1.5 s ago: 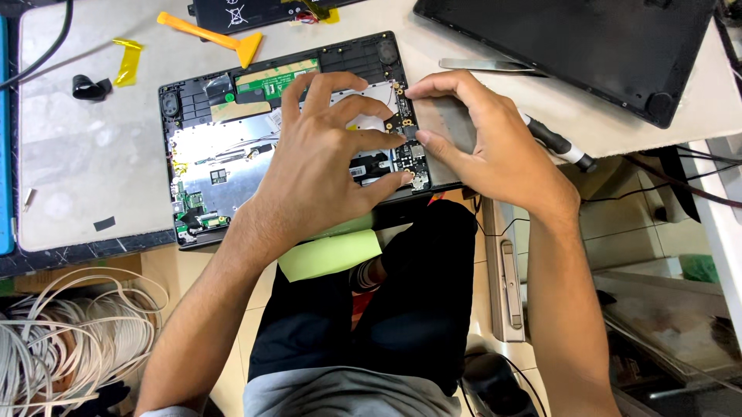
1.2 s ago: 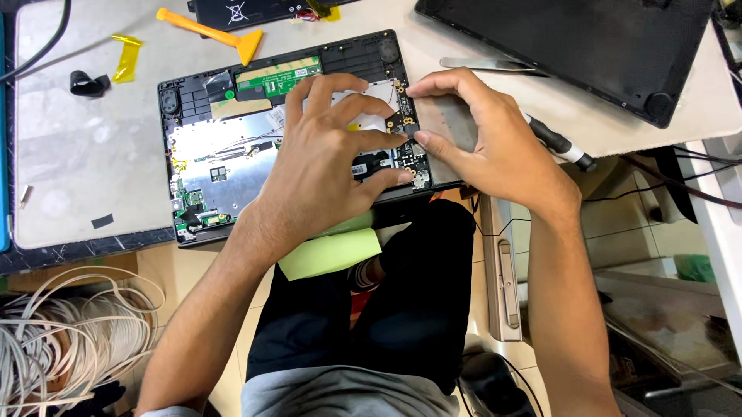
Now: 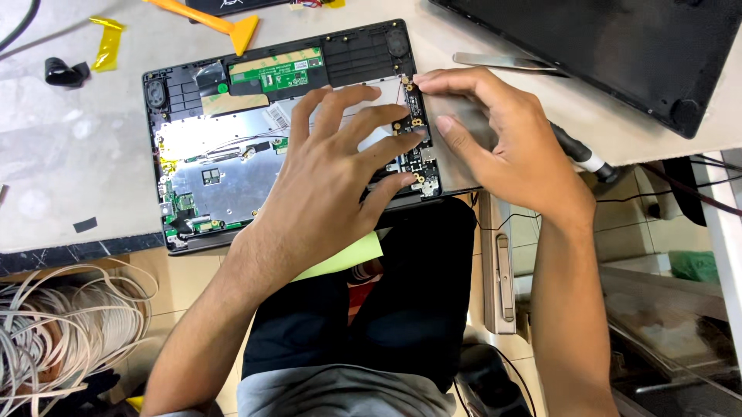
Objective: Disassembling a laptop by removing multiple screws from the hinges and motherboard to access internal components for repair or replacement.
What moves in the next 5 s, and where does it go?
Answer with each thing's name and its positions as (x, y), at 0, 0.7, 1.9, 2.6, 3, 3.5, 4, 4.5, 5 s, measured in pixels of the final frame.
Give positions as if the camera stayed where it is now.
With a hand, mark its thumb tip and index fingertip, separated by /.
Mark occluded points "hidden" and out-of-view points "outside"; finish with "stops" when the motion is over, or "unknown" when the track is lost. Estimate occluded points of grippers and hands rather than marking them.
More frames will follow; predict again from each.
left hand: (416, 175)/(419, 137) (414, 179)/(424, 136) (419, 180)/(413, 132) (410, 194)/(402, 115) (255, 175)/(259, 147) (278, 176)/(281, 162) stops
right hand: (439, 118)/(424, 86) (434, 120)/(425, 74) (446, 108)/(417, 76) (445, 119)/(409, 104) (380, 152)/(369, 134) (318, 165)/(308, 139) (313, 167)/(317, 139) stops

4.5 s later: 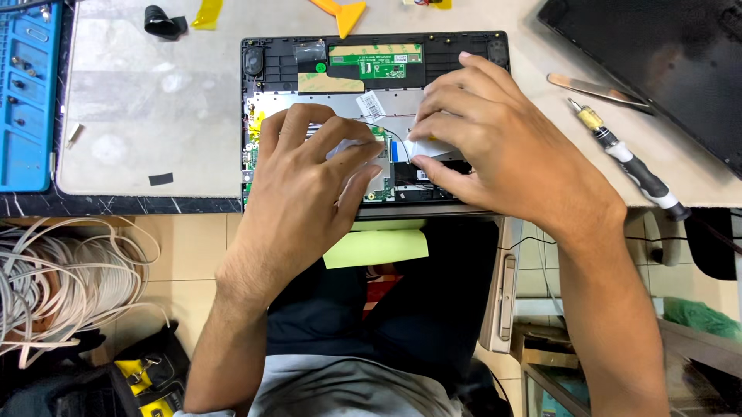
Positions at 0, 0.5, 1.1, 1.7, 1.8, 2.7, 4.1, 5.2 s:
black and white precision screwdriver: (628, 160) (628, 160) (628, 160) (628, 160) (628, 160) (628, 160) (677, 206) (523, 164)
left hand: (377, 167)/(379, 151) (379, 167)/(382, 148) (378, 164)/(381, 151) (378, 165)/(388, 153) (381, 166)/(388, 153) (376, 164)/(395, 150) (459, 176)/(472, 148) (464, 160)/(487, 128)
right hand: (411, 163)/(414, 137) (414, 160)/(417, 136) (413, 157)/(418, 136) (412, 154)/(419, 131) (412, 153)/(420, 132) (407, 155)/(414, 132) (543, 149)/(548, 123) (542, 183)/(549, 168)

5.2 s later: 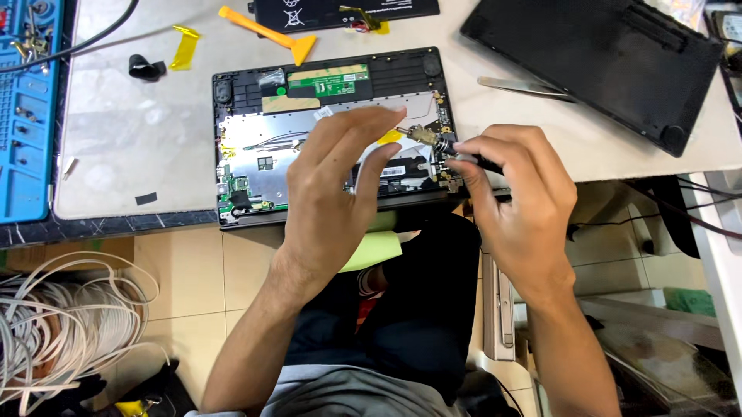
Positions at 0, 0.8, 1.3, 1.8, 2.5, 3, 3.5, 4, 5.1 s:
black and white precision screwdriver: (458, 151) (459, 135) (492, 88) (500, 83) (498, 83) (500, 81) (498, 94) (453, 101) (64, 132)
left hand: (389, 143)/(400, 113) (366, 131)/(374, 124) (405, 118)/(403, 105) (415, 98)/(416, 100) (416, 89)/(416, 92) (415, 87)/(416, 90) (411, 94)/(412, 94) (330, 126)/(329, 110) (68, 160)/(60, 151)
right hand: (457, 156)/(462, 143) (453, 147)/(488, 125) (483, 96)/(534, 71) (483, 98)/(527, 74) (504, 94)/(533, 84) (510, 91)/(537, 81) (512, 101)/(544, 86) (490, 98)/(514, 74) (122, 115)/(131, 94)

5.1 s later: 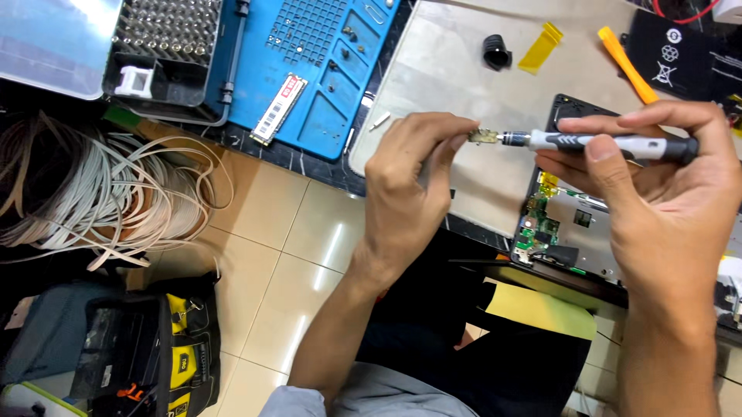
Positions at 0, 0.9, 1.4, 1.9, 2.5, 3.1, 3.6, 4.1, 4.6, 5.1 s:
black and white precision screwdriver: (580, 142) (557, 143) (549, 143) (623, 179) outside outside outside outside outside outside
left hand: (460, 134)/(473, 126) (441, 141)/(444, 138) (431, 141)/(434, 140) (484, 170)/(499, 162) (677, 236)/(677, 217) (699, 233)/(703, 239) (687, 227)/(683, 230) (673, 235)/(673, 238) (658, 230)/(658, 233) (653, 228)/(636, 222)
right hand: (593, 134)/(635, 124) (566, 133)/(600, 121) (557, 134)/(591, 120) (640, 178)/(680, 164) outside outside outside outside outside outside

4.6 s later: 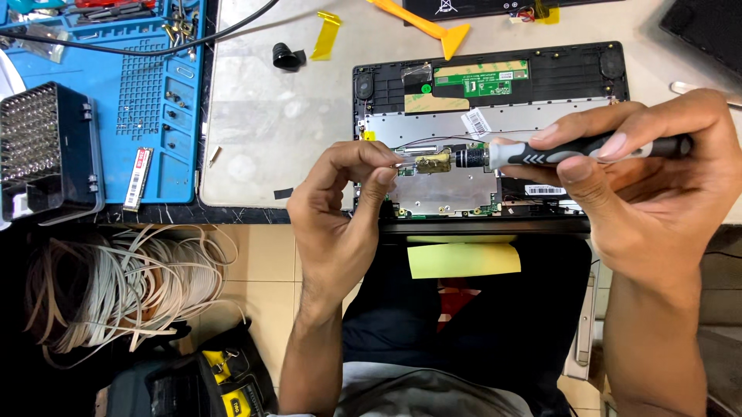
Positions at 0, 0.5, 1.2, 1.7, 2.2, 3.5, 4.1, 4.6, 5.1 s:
black and white precision screwdriver: (545, 154) (508, 160) (486, 162) (502, 148) (528, 156) (524, 159) (454, 176) (404, 197) (397, 193)
left hand: (386, 165)/(387, 167) (362, 167)/(363, 166) (342, 177)/(344, 175) (359, 182)/(362, 176) (383, 192)/(382, 185) (413, 256)/(389, 182) (414, 240)/(400, 190) (416, 245)/(395, 182) (415, 246)/(390, 174)
right hand: (561, 157)/(620, 140) (531, 168)/(577, 150) (509, 166)/(555, 156) (530, 144)/(580, 126) (561, 150)/(603, 132) (521, 156)/(572, 95) (433, 192)/(443, 138) (383, 211)/(406, 183) (399, 210)/(371, 186)

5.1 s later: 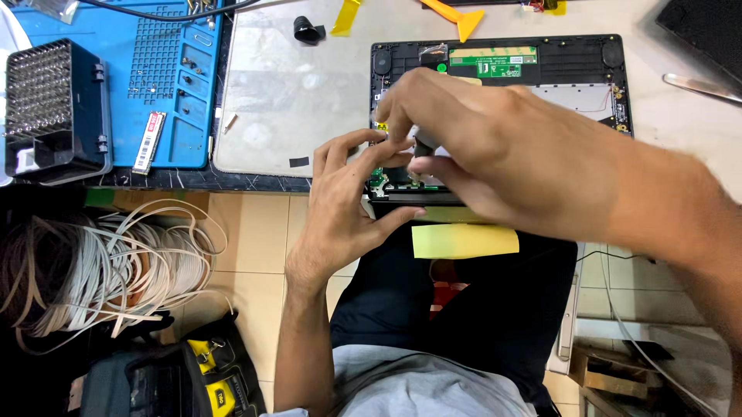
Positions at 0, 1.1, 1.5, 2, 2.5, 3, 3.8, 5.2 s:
black and white precision screwdriver: (424, 146) (429, 147) (431, 147) (501, 111) (571, 140) (577, 156) (575, 150) (556, 161)
left hand: (427, 212)/(409, 139) (427, 212)/(406, 146) (426, 209)/(409, 144) (439, 214)/(406, 138) (445, 182)/(449, 176) (452, 185)/(454, 192) (416, 168)/(419, 168) (431, 187)/(428, 179)
right hand: (422, 165)/(403, 135) (417, 162)/(425, 133) (397, 170)/(434, 116) (466, 124)/(522, 79) (547, 129)/(626, 111) (535, 151)/(623, 132) (576, 127)/(638, 125) (580, 140)/(625, 143)

